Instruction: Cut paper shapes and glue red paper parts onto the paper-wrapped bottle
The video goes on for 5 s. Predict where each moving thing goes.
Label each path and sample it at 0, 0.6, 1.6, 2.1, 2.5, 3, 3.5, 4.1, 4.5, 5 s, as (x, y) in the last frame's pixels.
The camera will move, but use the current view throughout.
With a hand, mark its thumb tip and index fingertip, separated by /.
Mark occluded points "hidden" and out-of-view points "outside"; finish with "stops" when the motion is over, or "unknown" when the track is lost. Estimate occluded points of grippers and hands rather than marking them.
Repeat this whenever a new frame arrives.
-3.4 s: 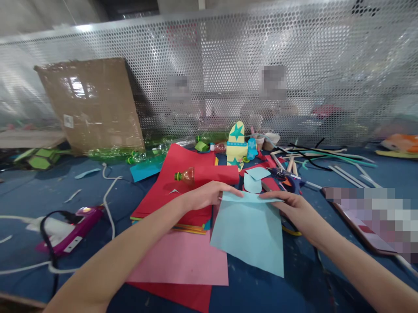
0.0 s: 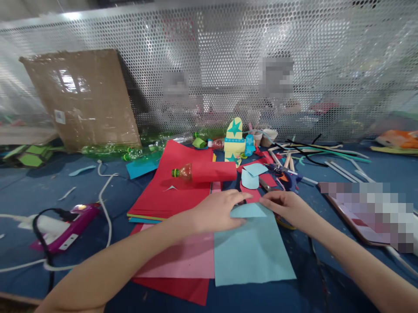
light blue paper sheet: (252, 243) (247, 216) (254, 224) (248, 210) (247, 225) stops
left hand: (248, 224)/(253, 197) (233, 188)/(235, 187) (229, 247)/(232, 239) (224, 227)/(226, 222) (219, 231)/(227, 222) (223, 229)/(225, 230) (220, 231)/(222, 241) (216, 230)/(223, 233) (237, 270)/(244, 256) (239, 268)/(244, 250)
right hand: (257, 200)/(264, 211) (264, 192)/(264, 187) (258, 220)/(260, 213) (265, 229)/(265, 229) (269, 241)/(268, 234) (267, 233)/(272, 236) (264, 229)/(275, 239) (267, 231)/(274, 243) stops

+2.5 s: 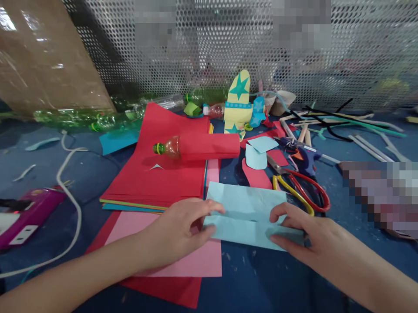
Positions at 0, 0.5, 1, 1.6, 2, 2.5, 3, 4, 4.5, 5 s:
left hand: (212, 224)/(223, 212) (218, 223)/(221, 222) (214, 225)/(217, 233) (209, 227)/(218, 226) (234, 273)/(243, 252) (237, 271)/(243, 245) stops
right hand: (274, 234)/(273, 225) (274, 227)/(279, 229) (272, 226)/(282, 233) (274, 224)/(280, 236) (273, 223)/(281, 236) (273, 225)/(281, 237) (264, 254)/(252, 246) (260, 253)/(253, 259) (289, 254)/(282, 263) (293, 267)/(272, 262)

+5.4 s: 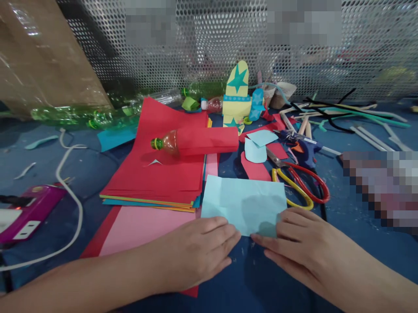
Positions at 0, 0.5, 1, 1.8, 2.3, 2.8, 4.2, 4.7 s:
light blue paper sheet: (244, 206) (244, 207) (243, 208) (244, 207) (245, 211) (246, 217) (236, 214) (240, 217)
left hand: (237, 259)/(241, 237) (214, 238)/(204, 243) (211, 232)/(212, 208) (219, 231)/(230, 210) (213, 236)/(228, 233) (232, 256)/(240, 251) (220, 247)/(222, 250) (222, 246)/(224, 249)
right hand: (268, 246)/(253, 243) (272, 247)/(254, 244) (270, 242)/(253, 233) (273, 221)/(273, 217) (276, 225)/(266, 231) (269, 256)/(253, 264) (291, 201)/(291, 212) (296, 211)/(287, 209)

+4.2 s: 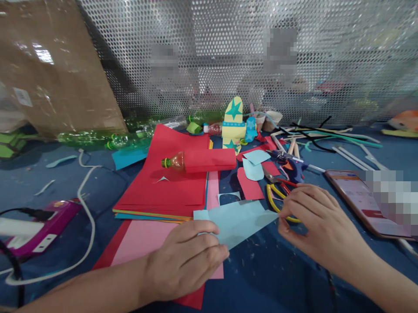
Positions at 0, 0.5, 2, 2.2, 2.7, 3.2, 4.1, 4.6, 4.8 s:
light blue paper sheet: (236, 223) (240, 224) (244, 230) (243, 230) (242, 231) (242, 232) (240, 229) (246, 221) (244, 224)
light blue arch-shaped paper cutout: (253, 170) (253, 170) (263, 161) (262, 170) (257, 170) (251, 170) stops
red arch-shaped paper cutout: (250, 186) (250, 186) (279, 157) (275, 158) (266, 161) (262, 165) stops
left hand: (224, 251)/(226, 255) (226, 249)/(228, 253) (229, 269)/(227, 268) (227, 268)/(226, 270) (230, 269)/(227, 269) (229, 270)/(227, 269) (225, 258)/(230, 259) (216, 243)/(217, 224) (218, 237)/(217, 216)
right hand: (282, 211)/(283, 221) (285, 219)/(278, 217) (286, 182)/(286, 159) (280, 184)/(277, 161) (277, 183)/(270, 167) (267, 183)/(263, 176) (257, 245)/(262, 258) (272, 226)/(275, 237) (267, 238)/(269, 248)

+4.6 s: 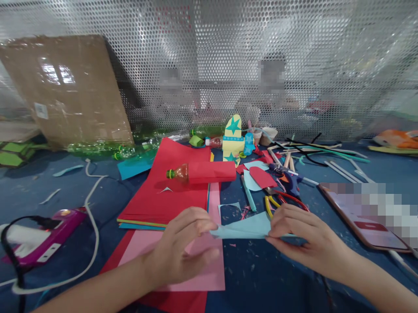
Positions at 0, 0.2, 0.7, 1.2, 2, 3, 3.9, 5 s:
light blue paper sheet: (247, 229) (245, 232) (243, 237) (242, 228) (243, 244) (232, 224) (234, 228) (214, 198)
scissors with red and yellow handles: (281, 199) (281, 199) (281, 199) (281, 199) (281, 199) (281, 199) (281, 199) (289, 213)
left hand: (220, 249)/(221, 231) (221, 245)/(220, 224) (218, 243)/(224, 223) (222, 235)/(220, 215) (213, 207)/(210, 203) (207, 200)/(205, 199) (222, 223)/(225, 219) (201, 197)/(206, 193)
right hand: (271, 234)/(274, 244) (266, 245)/(268, 254) (253, 263)/(243, 228) (258, 241)/(251, 226) (279, 244)/(252, 249) (258, 225)/(255, 221) (254, 225)/(250, 222) (285, 213)/(287, 212)

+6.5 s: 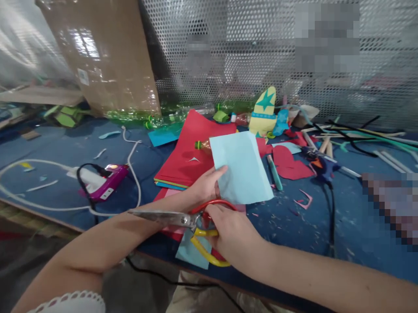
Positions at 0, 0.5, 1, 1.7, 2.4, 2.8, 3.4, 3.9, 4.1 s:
light blue paper sheet: (240, 167) (240, 167) (245, 169) (271, 156) (264, 143) (231, 118) (226, 109) (247, 121) (247, 120)
scissors with red and yellow handles: (199, 224) (218, 226) (317, 151) (338, 156) (325, 163) (314, 180) (315, 192) (311, 189) (311, 189)
light blue arch-shaped paper cutout: (194, 250) (215, 248) (290, 167) hidden hidden (290, 169) stops
left hand: (227, 167)/(235, 164) (227, 166)/(235, 163) (231, 166)/(238, 164) (251, 151)/(259, 150) (254, 162)/(258, 158) (233, 140)/(234, 132) (230, 134)/(228, 122) (249, 149)/(254, 146) (249, 149)/(254, 145)
right hand: (212, 232)/(206, 224) (233, 234)/(223, 228) (301, 157)/(313, 157) (309, 156)/(309, 167) (306, 153)/(302, 167) (304, 169)/(290, 187) (298, 191)/(305, 210) (298, 191)/(283, 197) (298, 191)/(283, 197)

